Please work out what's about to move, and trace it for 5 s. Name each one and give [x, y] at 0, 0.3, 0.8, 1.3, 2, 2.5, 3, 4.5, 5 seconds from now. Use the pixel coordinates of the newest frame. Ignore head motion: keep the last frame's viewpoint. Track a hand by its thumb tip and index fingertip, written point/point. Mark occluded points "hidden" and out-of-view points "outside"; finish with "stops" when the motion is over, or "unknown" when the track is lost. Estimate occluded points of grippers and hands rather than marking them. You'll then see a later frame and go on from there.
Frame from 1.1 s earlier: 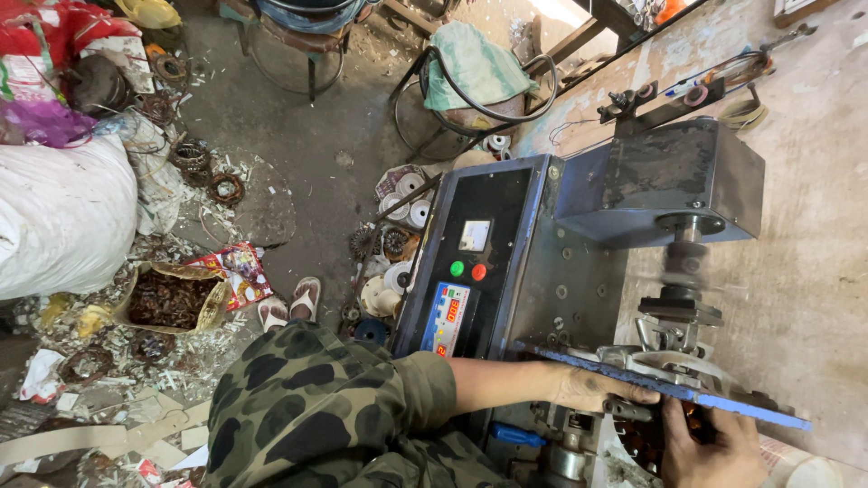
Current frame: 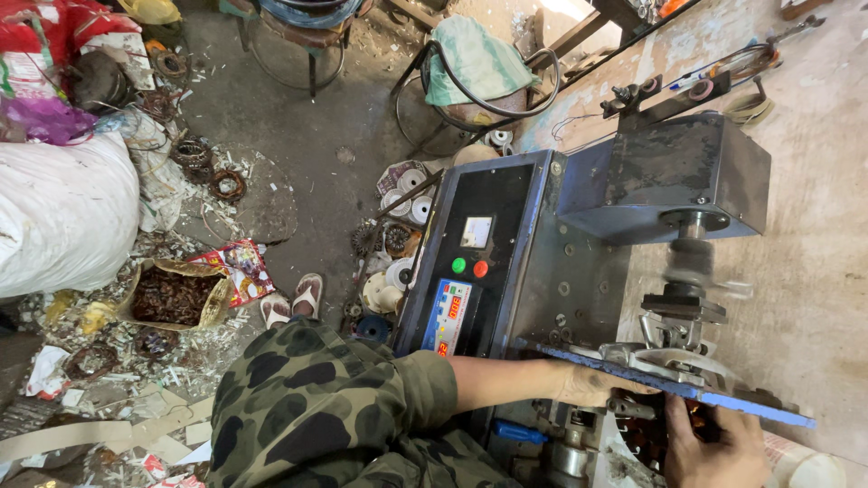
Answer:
copper-wound motor stator on a metal shaft: [674, 426] [674, 425] [674, 426] [673, 428] [671, 435] [643, 408] hidden [660, 421] [665, 421]
left hand: [650, 399]/[667, 388] [650, 398]/[667, 386] [649, 400]/[667, 388] [647, 397]/[667, 387] [619, 417]/[604, 417] [699, 406]/[700, 377] [765, 346]/[777, 318] [596, 431]/[632, 374] [639, 433]/[639, 374]
right hand: [675, 394]/[694, 387] [673, 396]/[694, 391] [675, 398]/[693, 389] [676, 397]/[697, 391] [673, 404]/[695, 398] [663, 431]/[684, 427] [649, 424]/[671, 410] [666, 396]/[683, 375] [678, 399]/[706, 389]

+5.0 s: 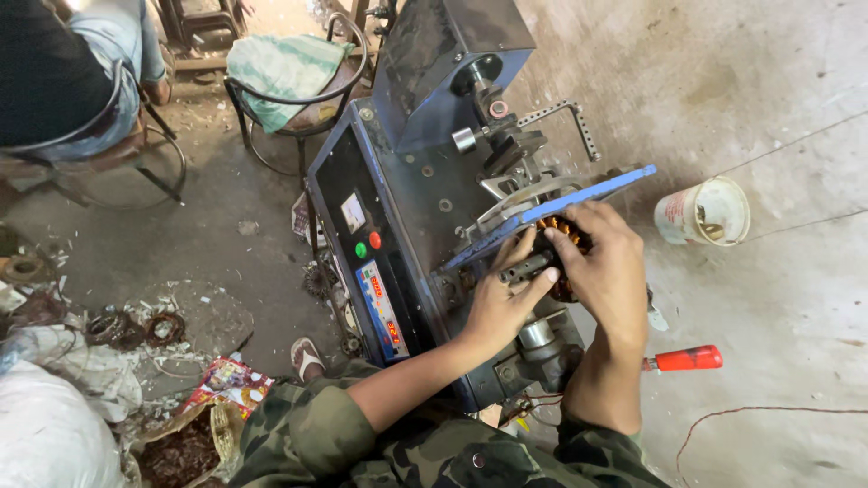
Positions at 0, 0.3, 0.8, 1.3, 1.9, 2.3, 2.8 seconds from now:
copper-wound motor stator on a metal shaft: [562, 253] [564, 263] [552, 271] [562, 275] [587, 275] [578, 272] [577, 270]
left hand: [551, 278]/[530, 231] [554, 290]/[545, 240] [541, 289]/[544, 248] [535, 295]/[532, 231] [552, 250]/[571, 242] [547, 246]/[568, 244] [543, 251]/[559, 240]
right hand: [553, 230]/[565, 205] [564, 255]/[588, 224] [552, 264]/[588, 227] [568, 268]/[577, 256] [590, 260]/[597, 243] [567, 251]/[571, 235] [562, 245]/[572, 229]

